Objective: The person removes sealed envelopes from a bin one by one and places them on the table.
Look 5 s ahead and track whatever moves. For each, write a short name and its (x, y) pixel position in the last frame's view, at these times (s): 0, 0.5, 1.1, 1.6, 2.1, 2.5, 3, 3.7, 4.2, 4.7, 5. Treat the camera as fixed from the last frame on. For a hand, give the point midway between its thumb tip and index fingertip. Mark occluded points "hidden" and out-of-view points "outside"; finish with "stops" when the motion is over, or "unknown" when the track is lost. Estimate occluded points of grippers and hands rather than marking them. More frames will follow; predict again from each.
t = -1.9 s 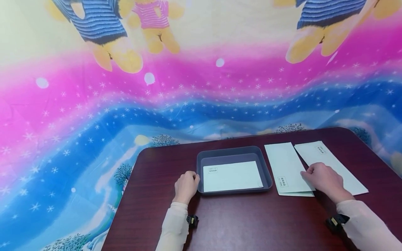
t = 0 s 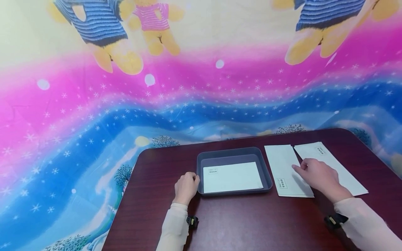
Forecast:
right hand: (301, 172) (294, 167) (287, 166) (280, 167) (273, 170) (265, 171) (256, 171) (246, 172) (241, 174) (238, 176) (239, 177)

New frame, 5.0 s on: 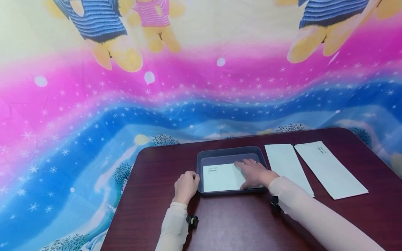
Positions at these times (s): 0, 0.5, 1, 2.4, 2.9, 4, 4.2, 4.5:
white envelope with printed stamp: (232, 176) (232, 176) (231, 176) (233, 175) (231, 172) (232, 168) (233, 167) (235, 164)
right hand: (239, 176) (239, 176) (238, 173) (241, 166) (240, 162) (242, 160) (243, 159) (246, 156)

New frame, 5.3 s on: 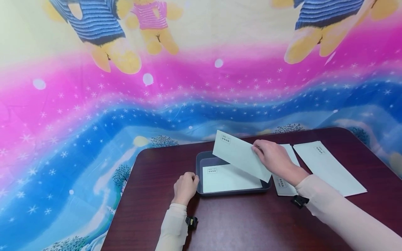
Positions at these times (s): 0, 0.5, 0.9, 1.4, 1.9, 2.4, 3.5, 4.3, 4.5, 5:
white envelope with printed stamp: (244, 155) (251, 151) (261, 149) (270, 147) (288, 146) (311, 149) (326, 165) (327, 168) (328, 168) (322, 166)
right hand: (255, 149) (265, 145) (275, 144) (287, 144) (309, 144) (333, 148) (353, 172) (352, 178) (352, 178) (347, 173)

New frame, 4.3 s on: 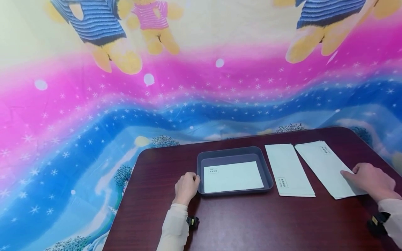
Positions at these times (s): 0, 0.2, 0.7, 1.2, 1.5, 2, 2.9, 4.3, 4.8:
right hand: (355, 178) (354, 178) (349, 173) (338, 166) (330, 165) (313, 163) (283, 168) (246, 172) (241, 172)

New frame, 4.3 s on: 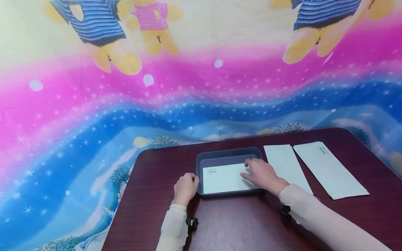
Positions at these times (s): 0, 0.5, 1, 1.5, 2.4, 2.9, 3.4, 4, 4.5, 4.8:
white envelope with printed stamp: (231, 178) (231, 178) (231, 178) (232, 177) (230, 177) (231, 174) (230, 169) (237, 161) (248, 155) (257, 150)
right hand: (245, 171) (240, 171) (240, 173) (240, 172) (240, 168) (242, 165) (241, 160) (251, 155) (264, 151) (274, 147)

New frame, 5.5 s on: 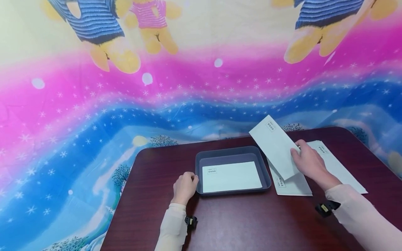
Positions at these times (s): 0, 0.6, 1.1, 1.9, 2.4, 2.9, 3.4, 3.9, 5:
white envelope with printed stamp: (277, 146) (286, 159) (287, 165) (285, 170) stops
right hand: (296, 147) (304, 158) (308, 171) (306, 179) (303, 178) (293, 169) (280, 165) (264, 165) (245, 173)

